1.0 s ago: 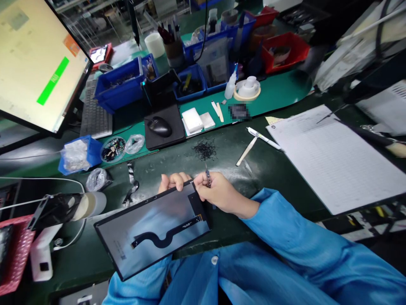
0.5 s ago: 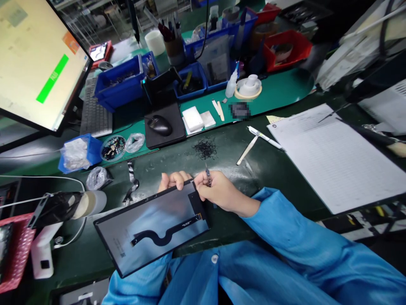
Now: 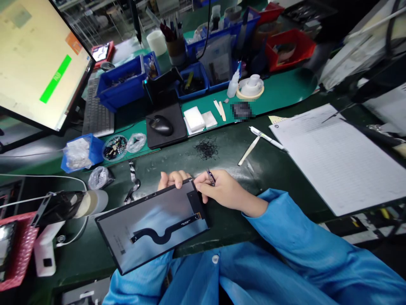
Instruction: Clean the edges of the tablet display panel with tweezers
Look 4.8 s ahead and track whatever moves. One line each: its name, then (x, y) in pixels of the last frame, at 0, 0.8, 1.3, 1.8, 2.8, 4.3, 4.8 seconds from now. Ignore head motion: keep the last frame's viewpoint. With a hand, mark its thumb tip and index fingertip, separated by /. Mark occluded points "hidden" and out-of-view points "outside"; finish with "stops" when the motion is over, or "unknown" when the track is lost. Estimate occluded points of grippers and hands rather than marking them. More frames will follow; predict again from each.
metal tweezers: (211, 178) (208, 186) (208, 188) (212, 179) (208, 184) (208, 181) (209, 180)
right hand: (197, 188)/(196, 190) (201, 191)/(205, 192) (203, 192)/(203, 193) (195, 185)/(195, 187) (196, 186)/(201, 191) (196, 190)/(198, 194) (195, 190)/(196, 194)

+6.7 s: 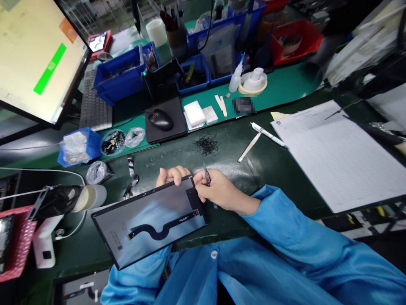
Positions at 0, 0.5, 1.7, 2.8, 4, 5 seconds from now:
tablet display panel with flex cable: (150, 221) (148, 222) (152, 217) (149, 216) (149, 212) (149, 219)
metal tweezers: (207, 178) (206, 178) (205, 186) (206, 177) (220, 163) (207, 179)
left hand: (160, 167)/(176, 188) (160, 167)/(179, 188) (160, 161)/(171, 183) (159, 161)/(172, 183) (155, 159)/(167, 181) (159, 166)/(173, 186)
right hand: (199, 192)/(196, 191) (196, 187)/(199, 189) (199, 190)/(199, 192) (192, 184)/(196, 190) (204, 161)/(210, 170) (194, 186)/(193, 188)

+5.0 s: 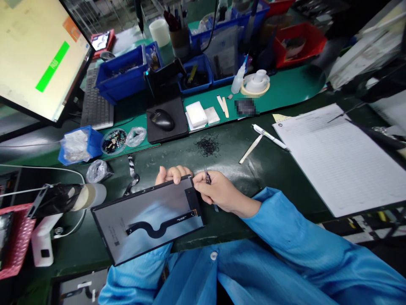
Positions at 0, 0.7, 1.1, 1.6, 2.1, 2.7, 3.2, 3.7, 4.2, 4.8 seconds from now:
right hand: (195, 187)/(194, 188) (193, 186)/(199, 191) (191, 188)/(198, 192) (192, 187)/(201, 194) (195, 188)/(201, 197) (195, 189)/(202, 199) (197, 192)/(201, 199) (196, 192)/(200, 196) (197, 194)/(197, 195) (198, 194)/(204, 197)

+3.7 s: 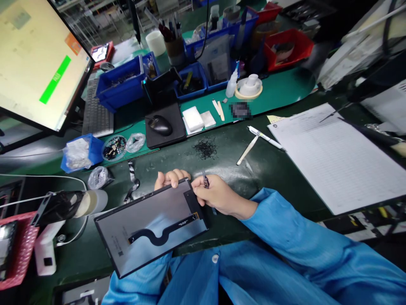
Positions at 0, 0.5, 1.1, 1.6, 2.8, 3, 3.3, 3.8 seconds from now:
metal tweezers: (206, 182) (205, 182) (206, 182) (206, 182) (202, 189) (202, 189) stops

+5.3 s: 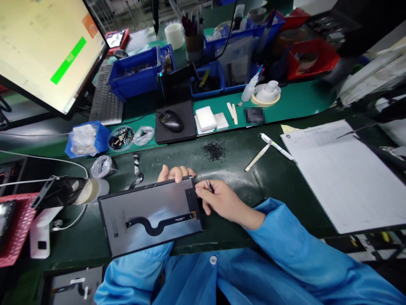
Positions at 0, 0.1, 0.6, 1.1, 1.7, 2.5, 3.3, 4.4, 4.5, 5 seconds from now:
tablet display panel with flex cable: (151, 217) (150, 219) (154, 221) (154, 221) (155, 221) (156, 221) (155, 222) (156, 221) (157, 224) (154, 217)
right hand: (195, 192)/(200, 200) (196, 192)/(202, 200) (199, 195)/(205, 204) (201, 200)/(204, 203) (201, 199)/(205, 204) (202, 200)/(204, 200) (200, 198)/(201, 198) (206, 200)/(200, 197) (205, 200)/(200, 197) (196, 193)/(194, 197)

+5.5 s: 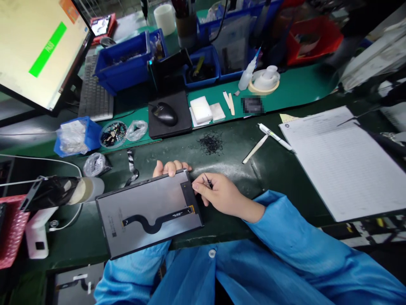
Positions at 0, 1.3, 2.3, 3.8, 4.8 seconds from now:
tablet display panel with flex cable: (150, 214) (150, 205) (146, 204) (149, 190) (136, 190)
metal tweezers: (209, 183) (208, 188) (214, 195) (206, 186) (207, 186)
left hand: (157, 159)/(169, 179) (163, 161)/(169, 175) (157, 159)/(164, 173) (164, 163)/(183, 170) (157, 158)/(170, 167)
right hand: (193, 185)/(198, 193) (193, 190)/(192, 197) (196, 196)/(196, 207) (186, 182)/(202, 190) (191, 187)/(191, 196)

